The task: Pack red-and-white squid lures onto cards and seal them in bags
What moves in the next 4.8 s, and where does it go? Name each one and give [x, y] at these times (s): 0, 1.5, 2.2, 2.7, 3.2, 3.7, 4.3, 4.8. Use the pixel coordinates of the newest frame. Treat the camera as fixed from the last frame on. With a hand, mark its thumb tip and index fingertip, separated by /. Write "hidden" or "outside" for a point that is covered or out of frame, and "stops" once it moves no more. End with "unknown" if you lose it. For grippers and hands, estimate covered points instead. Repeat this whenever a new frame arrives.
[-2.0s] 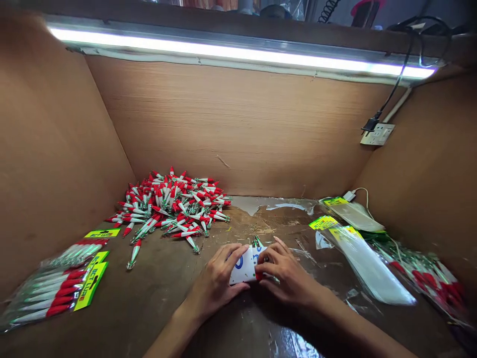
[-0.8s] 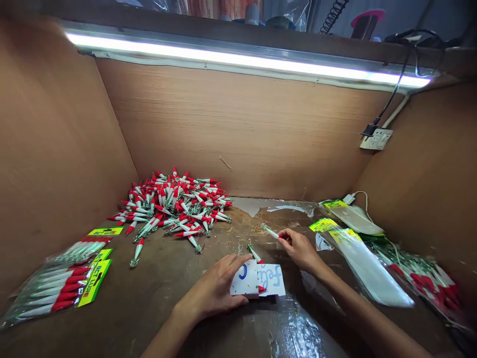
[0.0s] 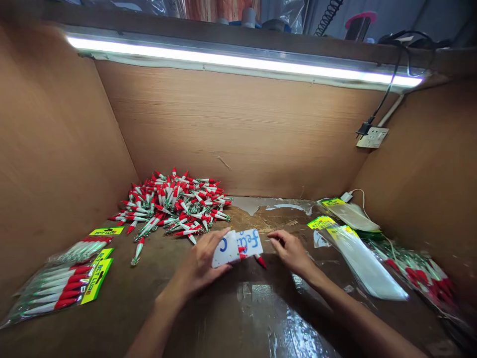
folded white card with blue lettering: [236, 247] [179, 221] [175, 216] [226, 240] [232, 250] [246, 302] [257, 283] [267, 276]
red-and-white squid lure: hidden [214, 217] [218, 208] [240, 228] [239, 236] hidden hidden hidden
red-and-white squid lure: hidden hidden hidden hidden hidden [185, 234] [267, 231] [282, 257]
left hand: [227, 263]/[232, 232] [178, 237]/[166, 209] [176, 232]/[153, 207] [216, 258]/[218, 222] [224, 270]/[229, 230] outside/[261, 288] [249, 306]/[259, 267] [253, 293]/[262, 260]
right hand: [270, 244]/[266, 240] [217, 219]/[214, 219] [221, 211]/[223, 211] [248, 229]/[245, 228] [246, 229]/[241, 230] [188, 243]/[191, 239] [273, 230]/[271, 226] [289, 257]/[286, 254]

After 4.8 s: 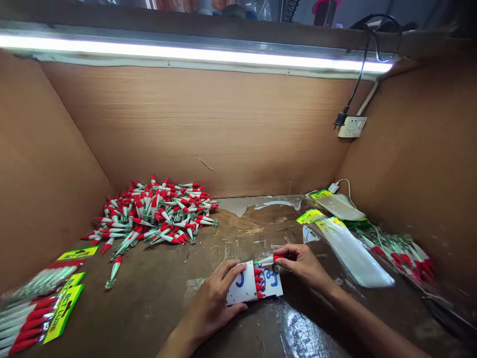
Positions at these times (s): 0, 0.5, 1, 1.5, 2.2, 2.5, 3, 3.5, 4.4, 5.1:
folded white card with blue lettering: [253, 283] [257, 288] [257, 291] [259, 291] [257, 294] [254, 293] [258, 288] [255, 290] [252, 297] [252, 297]
clear plastic bag with yellow header: hidden hidden hidden hidden hidden hidden [330, 229] [297, 217] [277, 254] [227, 271]
red-and-white squid lure: [268, 261] [263, 271] [263, 271] [265, 269] [266, 272] [259, 273] [263, 270] [262, 272] [262, 276] hidden
left hand: [239, 303]/[247, 267] [245, 309]/[253, 274] [246, 309]/[254, 275] [246, 310]/[253, 275] [246, 310]/[251, 274] [243, 308]/[253, 275] [249, 300]/[252, 267] [244, 297]/[247, 264] [232, 279]/[233, 251] [217, 277]/[208, 236]
right hand: [275, 260]/[272, 257] [266, 270]/[263, 272] [271, 268]/[264, 265] [270, 270]/[271, 272] [276, 272]/[277, 273] [267, 274]/[269, 276] [325, 236]/[329, 235] [316, 232]/[311, 229] [261, 209]/[263, 205] [233, 248]/[236, 252]

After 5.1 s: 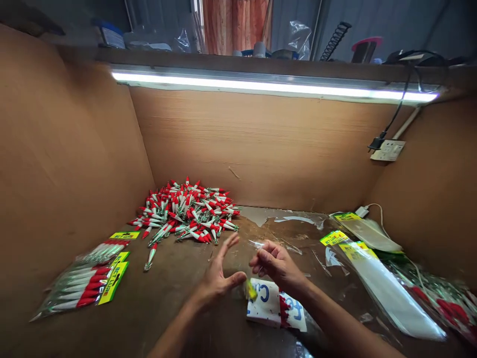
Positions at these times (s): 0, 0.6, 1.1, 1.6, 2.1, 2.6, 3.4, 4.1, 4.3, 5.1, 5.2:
folded white card with blue lettering: [274, 306] [262, 310] [292, 318] [296, 291] [280, 300] [288, 293] [290, 292] [293, 297] [292, 298] [290, 300] [289, 300]
clear plastic bag with yellow header: [254, 272] [229, 270] [232, 285] [236, 301] [234, 297] [231, 301] [233, 295] [243, 287] [244, 289] [239, 298] [240, 297]
left hand: [245, 275]/[237, 237] [225, 247]/[230, 254] [237, 262]/[243, 262] [248, 280]/[255, 280] [256, 295]/[262, 275] [274, 323]/[270, 285] [266, 302]/[266, 308] [270, 313]/[273, 316] [273, 314]/[276, 316] [276, 325]/[277, 281] [278, 327]/[279, 280]
right hand: [261, 252]/[262, 257] [262, 351]/[246, 285] outside/[299, 338] [315, 310]/[301, 275] [304, 325]/[284, 280] [309, 315]/[286, 271] [307, 313]/[285, 270] [307, 320]/[286, 273] [304, 322]/[285, 274] [298, 332]/[287, 301] [296, 333]/[289, 302]

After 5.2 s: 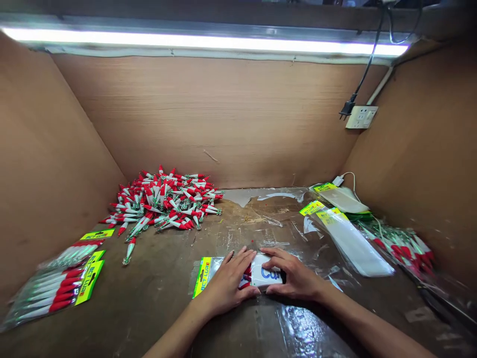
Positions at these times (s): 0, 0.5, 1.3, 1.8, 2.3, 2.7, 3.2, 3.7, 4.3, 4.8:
folded white card with blue lettering: [265, 271] [261, 262] [230, 248] [241, 216] [283, 217] stops
clear plastic bag with yellow header: [221, 275] [221, 281] [240, 300] [242, 297] [245, 296] [246, 260] [245, 259] [245, 262] [242, 267] [243, 263]
left hand: [257, 294]/[257, 254] [270, 289]/[261, 243] [221, 244]/[240, 219] [208, 236]/[244, 229] [213, 227]/[240, 220] [246, 245]/[253, 239] [248, 244]/[248, 242] [254, 252]/[250, 248] [253, 252]/[246, 250] [252, 252]/[246, 252]
right hand: [272, 296]/[266, 271] [286, 278]/[288, 235] [280, 246]/[277, 222] [256, 202]/[258, 186] [245, 235]/[243, 231] [252, 218]/[255, 223] [255, 215]/[256, 220] [253, 216]/[252, 212] [249, 235]/[251, 237] [249, 235]/[252, 236]

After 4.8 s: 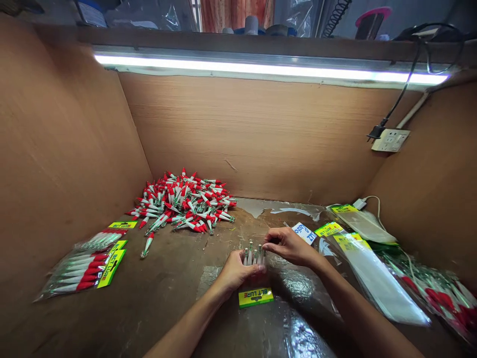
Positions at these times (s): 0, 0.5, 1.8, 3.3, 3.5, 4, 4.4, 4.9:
clear plastic bag with yellow header: [255, 275] [251, 274] [255, 274] [256, 267] [258, 267] [260, 272] [259, 269] [253, 259]
left hand: [265, 265]/[258, 264] [264, 264]/[257, 263] [263, 264]/[260, 263] [256, 254]/[252, 255] [259, 259]/[254, 258] [262, 261]/[257, 261] [260, 259]/[256, 257] [253, 250]/[252, 241]
right hand: [264, 246]/[267, 249] [264, 246]/[267, 250] [264, 246]/[261, 245] [264, 247]/[260, 239] [264, 248]/[258, 240] [263, 248]/[254, 242] [264, 246]/[256, 240] [259, 246]/[259, 240]

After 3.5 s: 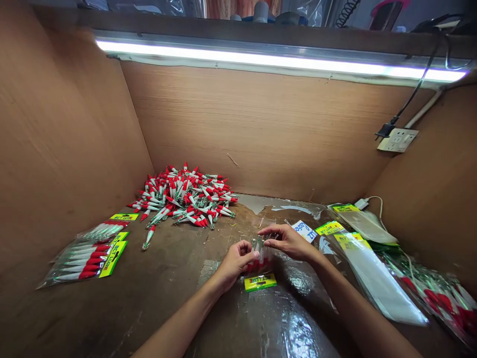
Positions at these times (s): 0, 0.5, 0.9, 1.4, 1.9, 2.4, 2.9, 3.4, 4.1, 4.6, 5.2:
clear plastic bag with yellow header: [259, 263] [261, 267] [260, 265] [254, 254] [251, 253] [250, 258] [268, 271] [268, 267] [269, 273] [263, 268] [262, 272]
left hand: [260, 254]/[255, 253] [263, 257]/[257, 256] [261, 255]/[257, 252] [255, 246]/[253, 237] [254, 244]/[253, 240] [254, 246]/[252, 247] [268, 265]/[266, 258] [268, 264]/[265, 260] [270, 268]/[264, 262] [266, 265]/[262, 260] [273, 271]/[267, 265]
right hand: [266, 244]/[259, 235] [265, 244]/[256, 237] [265, 242]/[258, 235] [260, 241]/[261, 236] [254, 244]/[257, 243] [256, 246]/[259, 249] [272, 264]/[273, 262] [273, 263]/[272, 265] [273, 265]/[271, 266] [269, 260]/[269, 262] [269, 264]/[270, 263]

